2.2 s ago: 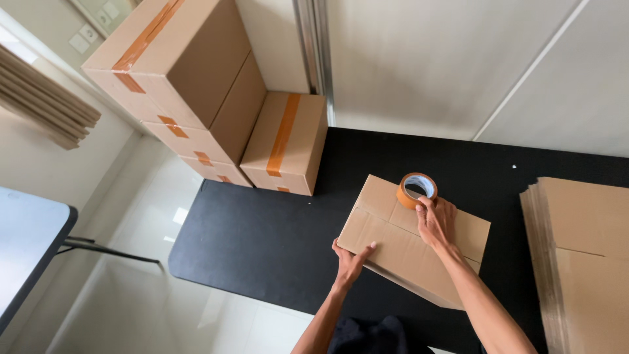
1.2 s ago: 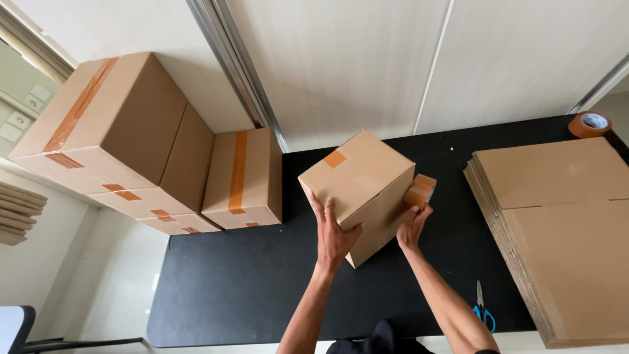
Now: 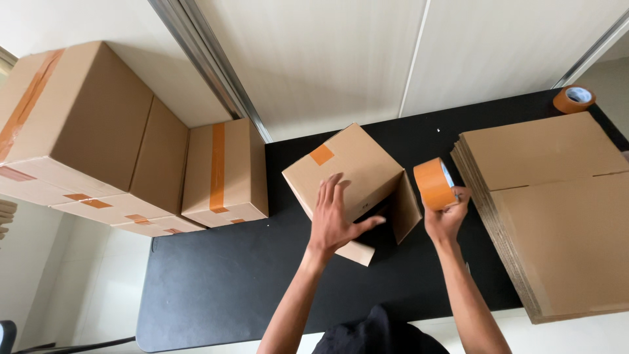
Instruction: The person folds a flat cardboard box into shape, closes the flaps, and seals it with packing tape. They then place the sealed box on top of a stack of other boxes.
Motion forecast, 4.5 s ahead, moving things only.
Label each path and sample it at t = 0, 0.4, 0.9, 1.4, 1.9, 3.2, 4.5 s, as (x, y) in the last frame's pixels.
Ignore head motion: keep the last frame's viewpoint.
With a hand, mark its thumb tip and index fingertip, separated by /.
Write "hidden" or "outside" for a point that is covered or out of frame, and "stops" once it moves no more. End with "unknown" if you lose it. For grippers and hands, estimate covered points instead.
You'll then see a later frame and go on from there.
orange packing tape roll: (435, 184) (400, 180) (395, 185) (388, 202) (388, 240) (395, 242) (381, 224)
left hand: (382, 223)/(349, 182) (404, 198)/(392, 180) (386, 196)/(380, 197) (364, 190)/(367, 195) (359, 207)/(360, 205) (386, 218)/(382, 219) (366, 187)/(359, 188)
right hand: (422, 195)/(446, 194) (394, 189)/(413, 191) (390, 199)/(406, 197) (379, 210)/(398, 214) (378, 248)/(397, 237) (383, 255)/(404, 251) (365, 228)/(385, 208)

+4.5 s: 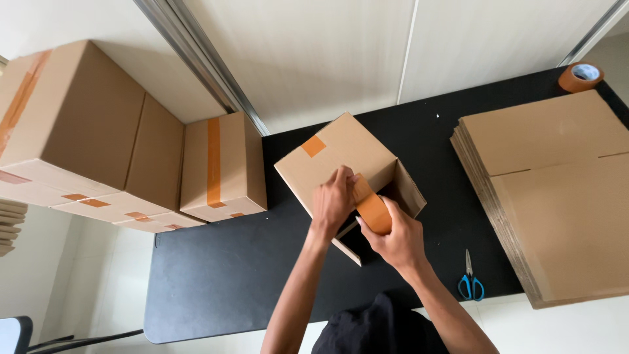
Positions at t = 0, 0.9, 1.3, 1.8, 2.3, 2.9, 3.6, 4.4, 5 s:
small cardboard box: (346, 181) (346, 179) (347, 180) (346, 180) (346, 180) (338, 173) (342, 168) (340, 166) (335, 166)
orange packing tape roll: (374, 213) (367, 197) (369, 202) (373, 204) (374, 205) (372, 180) (380, 190) (387, 193) (380, 188)
left hand: (358, 176)/(352, 178) (354, 169)/(344, 168) (351, 171)/(347, 163) (351, 174)/(350, 168) (342, 256)/(334, 188) (346, 208)/(336, 177) (351, 199)/(350, 166) (354, 193)/(348, 166) (353, 194)/(348, 166)
right hand: (358, 218)/(377, 198) (353, 205)/(370, 191) (357, 213)/(372, 194) (364, 224)/(382, 201) (361, 229)/(381, 204) (373, 198)/(390, 171) (382, 210)/(397, 186) (391, 216)/(404, 187) (392, 204)/(386, 163)

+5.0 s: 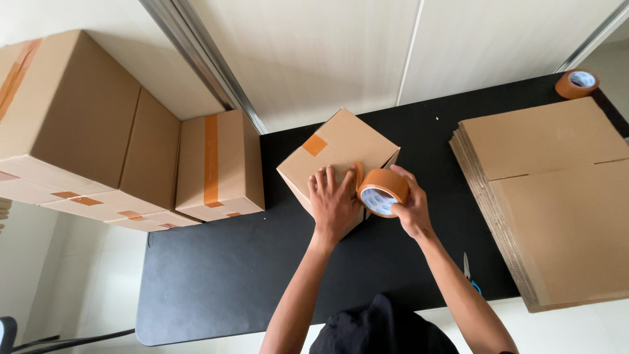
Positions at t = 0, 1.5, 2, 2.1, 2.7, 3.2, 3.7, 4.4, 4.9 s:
orange packing tape roll: (383, 193) (393, 200) (395, 199) (394, 199) (395, 198) (394, 199) (399, 198) (384, 203) (378, 206)
left hand: (356, 198)/(352, 170) (357, 197)/(352, 167) (367, 201)/(356, 166) (368, 202)/(357, 165) (358, 196)/(353, 164) (358, 191)/(351, 166) stops
right hand: (396, 209)/(390, 167) (396, 223)/(396, 204) (403, 216)/(403, 209) (402, 219)/(402, 209) (402, 221)/(404, 219) (402, 226)/(402, 217) (410, 222)/(395, 190) (378, 227)/(387, 222) (360, 187)/(372, 211)

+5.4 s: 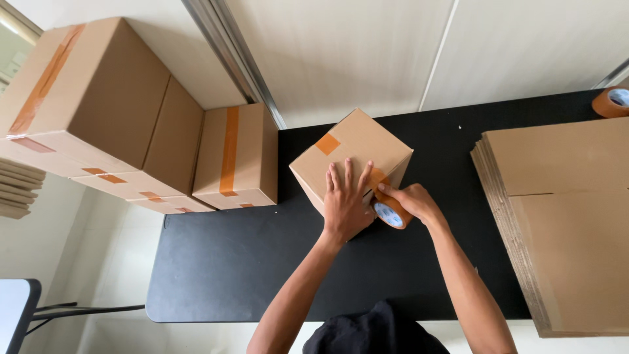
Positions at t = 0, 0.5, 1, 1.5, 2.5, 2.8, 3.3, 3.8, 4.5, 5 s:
small cardboard box: (352, 169) (354, 170) (358, 174) (356, 182) (378, 207) (380, 215) stops
orange packing tape roll: (392, 209) (392, 212) (397, 209) (410, 201) (353, 197) (337, 210) (342, 210) (338, 210) (357, 205) (463, 191)
left hand: (366, 209)/(370, 160) (374, 212)/(370, 162) (340, 164)/(306, 141) (334, 168)/(314, 180) (315, 233)/(333, 236) (315, 215)/(318, 208) (335, 234)/(314, 205) (353, 237)/(325, 202) (355, 234)/(323, 198) (350, 232)/(322, 197)
right hand: (374, 188)/(390, 210) (372, 190)/(379, 201) (435, 193)/(396, 195) (439, 207)/(402, 193) (353, 206)/(367, 203) (339, 214)/(363, 217) (346, 219)/(368, 200) (342, 221)/(349, 199) (365, 207)/(361, 195) (479, 189)/(462, 172)

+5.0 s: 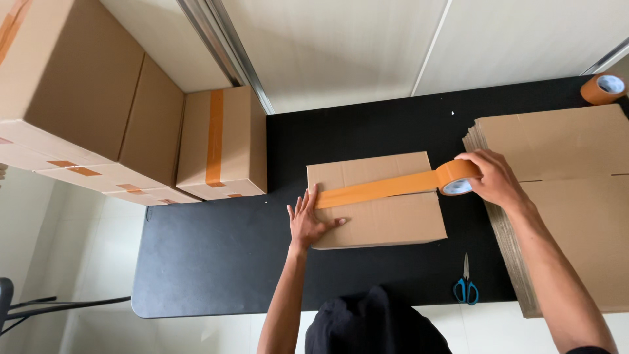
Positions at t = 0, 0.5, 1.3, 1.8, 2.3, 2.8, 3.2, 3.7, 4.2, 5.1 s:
small cardboard box: (375, 201) (377, 202) (379, 204) (382, 206) (389, 206) (387, 207) stops
orange packing tape roll: (458, 177) (456, 186) (466, 192) (470, 198) (477, 200) (477, 200) (475, 203) (469, 204) stops
left hand: (345, 220)/(315, 184) (345, 221)/(316, 185) (345, 221)/(318, 186) (350, 221)/(321, 186) (406, 232)/(394, 175) (403, 234)/(395, 179) (400, 230)/(392, 180) (404, 231)/(391, 180) (403, 226)/(380, 182) (381, 237)/(350, 195)
right hand: (473, 175)/(458, 157) (472, 190)/(456, 172) (476, 189)/(460, 177) (481, 199)/(465, 180) (483, 201)/(470, 181) (484, 202)/(472, 182) (487, 205)/(470, 187) (482, 205)/(464, 189) (474, 209)/(460, 190) (433, 210)/(439, 174)

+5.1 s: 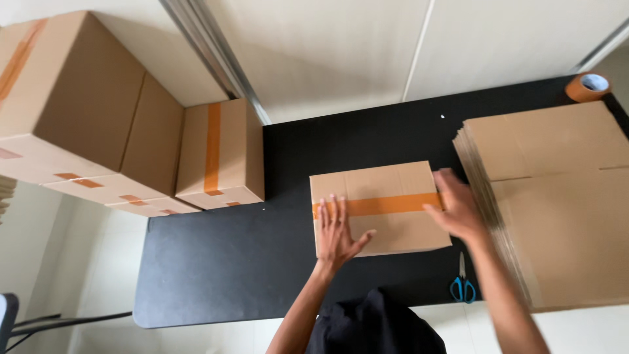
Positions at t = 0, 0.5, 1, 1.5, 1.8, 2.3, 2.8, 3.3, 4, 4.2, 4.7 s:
small cardboard box: (378, 209) (375, 209) (379, 211) (378, 211) (364, 199) (358, 181) (355, 183) (354, 183) (360, 181) (353, 184) (355, 187)
orange packing tape roll: (459, 202) (461, 202) (461, 202) (461, 202) (445, 181) (319, 171) (281, 183) (285, 192) (271, 197) (270, 180) (315, 163)
left hand: (374, 236)/(343, 196) (356, 237)/(338, 205) (349, 223)/(318, 199) (400, 261)/(381, 209) (381, 248)/(359, 197) (350, 237)/(311, 187) (340, 230)/(323, 186) (343, 220)/(323, 182) (341, 214)/(332, 185) (335, 213)/(316, 174) (336, 212)/(319, 175)
right hand: (424, 208)/(429, 172) (415, 213)/(422, 189) (478, 219)/(493, 210) (433, 230)/(434, 219) (416, 214)/(424, 199) (315, 233)/(337, 195) (325, 226)/(340, 195) (328, 205)/(341, 188) (288, 209)/(266, 188) (287, 190)/(272, 171) (329, 170)/(327, 146)

